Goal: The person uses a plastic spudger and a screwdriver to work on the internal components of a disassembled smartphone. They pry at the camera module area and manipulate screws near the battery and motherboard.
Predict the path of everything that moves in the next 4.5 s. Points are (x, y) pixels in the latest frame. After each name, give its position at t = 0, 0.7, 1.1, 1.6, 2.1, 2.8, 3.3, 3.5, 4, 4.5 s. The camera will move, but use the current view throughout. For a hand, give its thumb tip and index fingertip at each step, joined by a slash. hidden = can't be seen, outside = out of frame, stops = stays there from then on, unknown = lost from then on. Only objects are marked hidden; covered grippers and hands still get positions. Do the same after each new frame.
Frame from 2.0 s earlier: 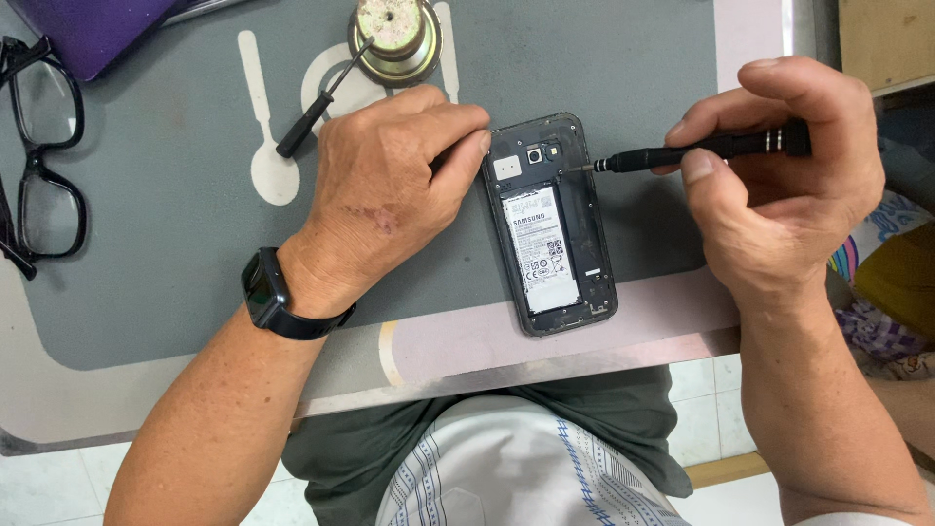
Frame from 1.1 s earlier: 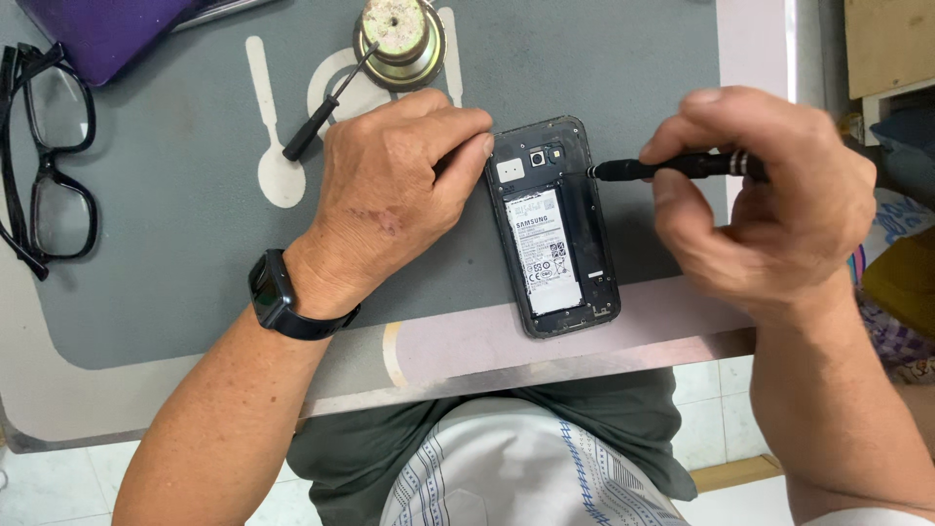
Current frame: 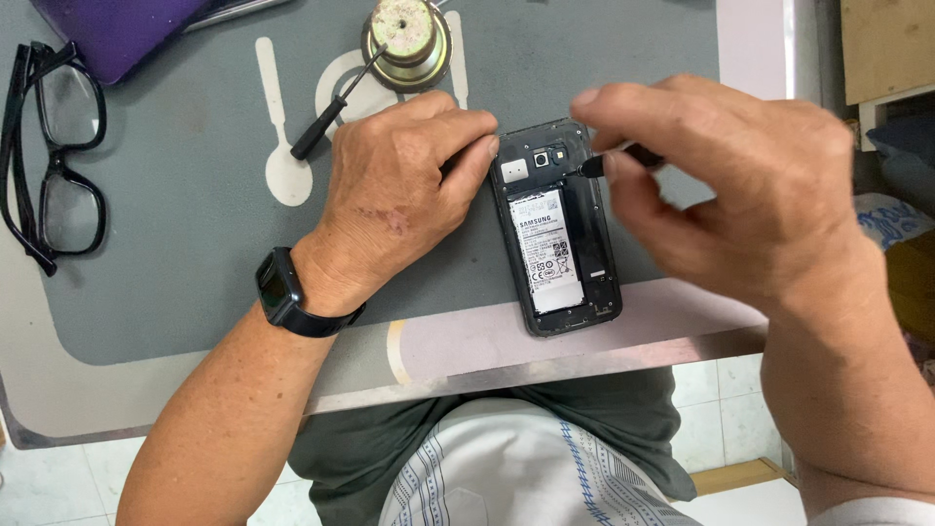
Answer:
black precision screwdriver with silver rings: (631, 158) (654, 151) (632, 168) (614, 148) (659, 144) (686, 135) (674, 137) (670, 138) (665, 144) (671, 148)
small black-handled screwdriver: (336, 105) (336, 105) (332, 101) (329, 97) (479, 205) (513, 195) (515, 192) (514, 192) (516, 196) (528, 202)
left hand: (486, 138)/(485, 145) (485, 140)/(487, 147) (428, 95)/(444, 100) (331, 123)/(326, 94) (479, 219)/(488, 187) (508, 193)/(529, 176) (507, 195)/(534, 182) (506, 195)/(533, 182) (518, 203)/(530, 185) (527, 219)/(523, 210)
right hand: (638, 137)/(587, 108) (665, 126)/(638, 82) (648, 161)/(592, 125) (576, 140)/(587, 95) (668, 150)/(642, 51) (689, 139)/(685, 35) (675, 141)/(660, 56) (676, 146)/(653, 58) (670, 145)/(642, 69) (677, 140)/(647, 72)

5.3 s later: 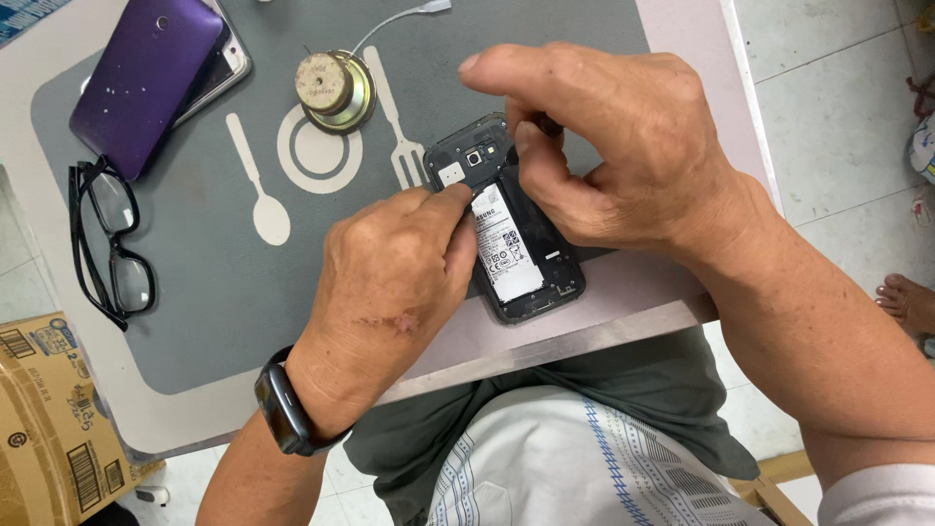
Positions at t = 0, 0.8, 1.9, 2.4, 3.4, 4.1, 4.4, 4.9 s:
black precision screwdriver with silver rings: (541, 130) hidden (500, 131) (505, 119) (515, 119) stops
right hand: (552, 117)/(476, 80) (503, 119)/(415, 122) (481, 123)/(430, 117) (505, 100)/(427, 92) (540, 118)/(438, 91) (541, 113)/(445, 91) stops

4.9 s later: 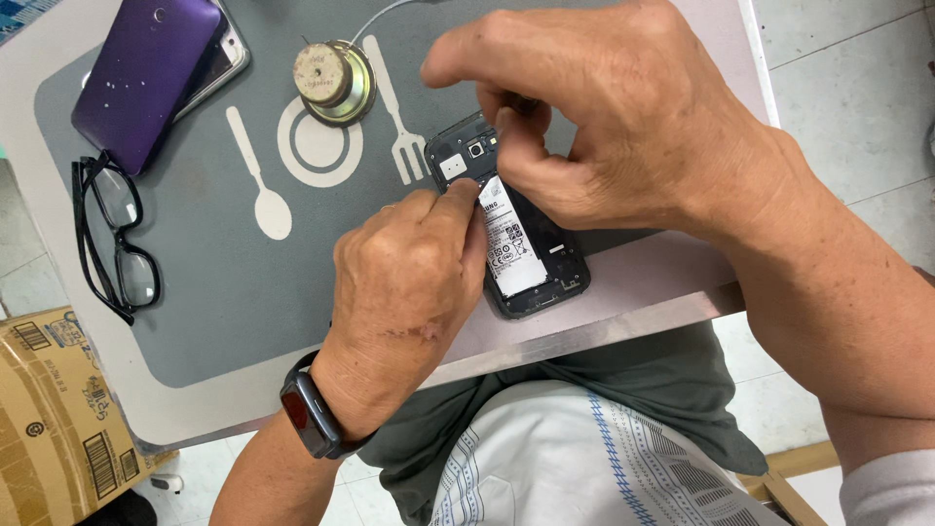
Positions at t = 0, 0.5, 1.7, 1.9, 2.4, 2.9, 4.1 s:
black precision screwdriver with silver rings: (517, 110) (516, 112) hidden hidden hidden hidden (506, 139)
right hand: (538, 106)/(442, 86) (537, 109)/(441, 89) (527, 106)/(440, 104) (520, 104)/(444, 111) (520, 126)/(437, 135) (452, 139)/(438, 136) (533, 128)/(440, 114)

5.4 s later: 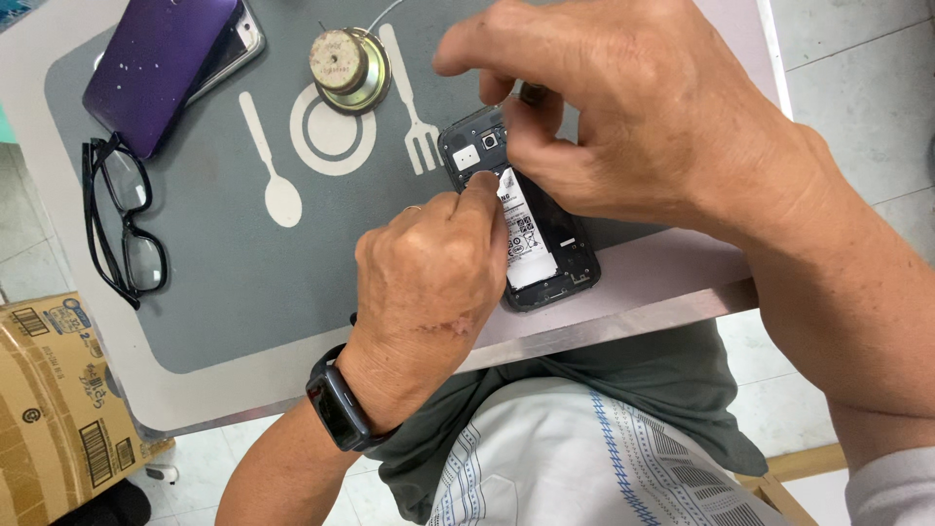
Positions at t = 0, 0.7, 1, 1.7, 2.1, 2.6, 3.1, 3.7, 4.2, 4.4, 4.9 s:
black precision screwdriver with silver rings: (529, 99) (569, 74) (643, 37) (615, 146) (621, 148) (606, 145) stops
small black-handled screwdriver: (498, 181) (497, 179) (501, 178) (500, 176) (500, 177) (472, 91) (470, 73) (398, 179) (396, 202) stops
left hand: (492, 207)/(483, 179) (489, 207)/(482, 189) (484, 199)/(481, 206) (488, 201)/(483, 197) (488, 201)/(483, 195) (467, 102)/(471, 92) (470, 79)/(475, 66) (393, 191)/(376, 186) (416, 11)/(398, 26) outside/(392, 9) outside
right hand: (542, 94)/(455, 76) (556, 18)/(558, 41) (663, 57)/(637, 68) (627, 163)/(620, 144) (627, 163)/(622, 137) (606, 98)/(606, 68) (531, 35)/(523, 34) (538, 28)/(516, 26) (573, 4)/(555, 7) (614, 27)/(606, 23) (642, 95)/(647, 51)

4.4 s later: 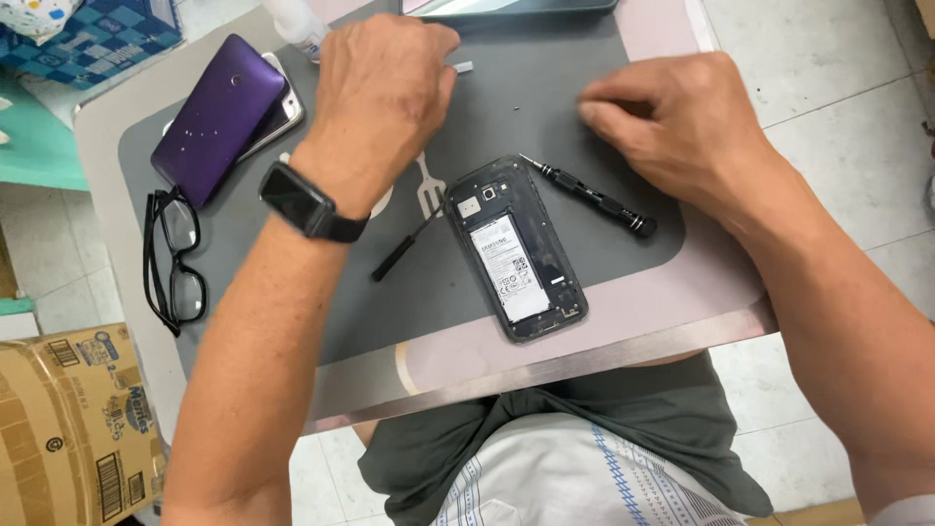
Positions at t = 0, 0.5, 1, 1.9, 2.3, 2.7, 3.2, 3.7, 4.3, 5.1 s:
black precision screwdriver with silver rings: (590, 196) (590, 196) (590, 196) (645, 201) (656, 162) (666, 154) (685, 159) (661, 173) (640, 187) (599, 182)
small round metal speaker with white wire: hidden hidden (426, 124) hidden hidden hidden hidden hidden (379, 128) (379, 128)
tiny screw: (516, 108) (516, 108) (516, 108) (516, 108) (516, 108) (516, 108) hidden hidden hidden (485, 140)
left hand: (432, 76)/(407, 89) (436, 62)/(422, 78) (490, 95)/(496, 110) (506, 100)/(511, 107) (453, 82)/(443, 96) (479, 101)/(475, 109) (489, 100)/(493, 102) (427, 89)/(432, 101) (475, 129)/(471, 157) (475, 128)/(468, 166)
right hand: (590, 101)/(584, 97) (615, 156)/(617, 121) (602, 238)/(625, 171) (693, 213)/(697, 207) (693, 187)/(696, 161) (698, 179)/(705, 158) (720, 172)/(728, 162) (703, 180)/(712, 175) (678, 190)/(672, 180) (629, 182)/(630, 176)

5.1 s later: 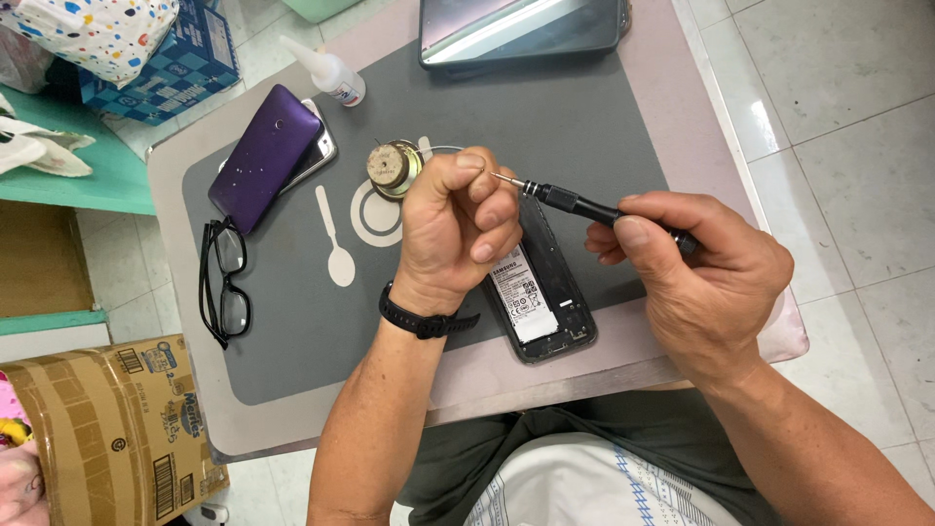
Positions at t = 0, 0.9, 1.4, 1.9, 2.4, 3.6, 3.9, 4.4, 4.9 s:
black precision screwdriver with silver rings: (599, 212) (620, 214) (639, 209) (661, 200) (660, 201) (646, 206) stops
tiny screw: (492, 174) (513, 189) hidden hidden hidden hidden hidden hidden hidden
left hand: (480, 165)/(474, 199) (508, 185)/(491, 215) (477, 157)/(481, 207) (456, 143)/(451, 165) (463, 126)/(452, 168) (472, 130)/(476, 179) (481, 133)/(483, 179) (477, 131)/(482, 183) (477, 135)/(481, 188)
right hand: (623, 213)/(625, 208) (622, 222)/(642, 195) (643, 214)/(661, 203) (671, 206)/(694, 190) (668, 208)/(692, 190) (653, 212)/(678, 187) stops

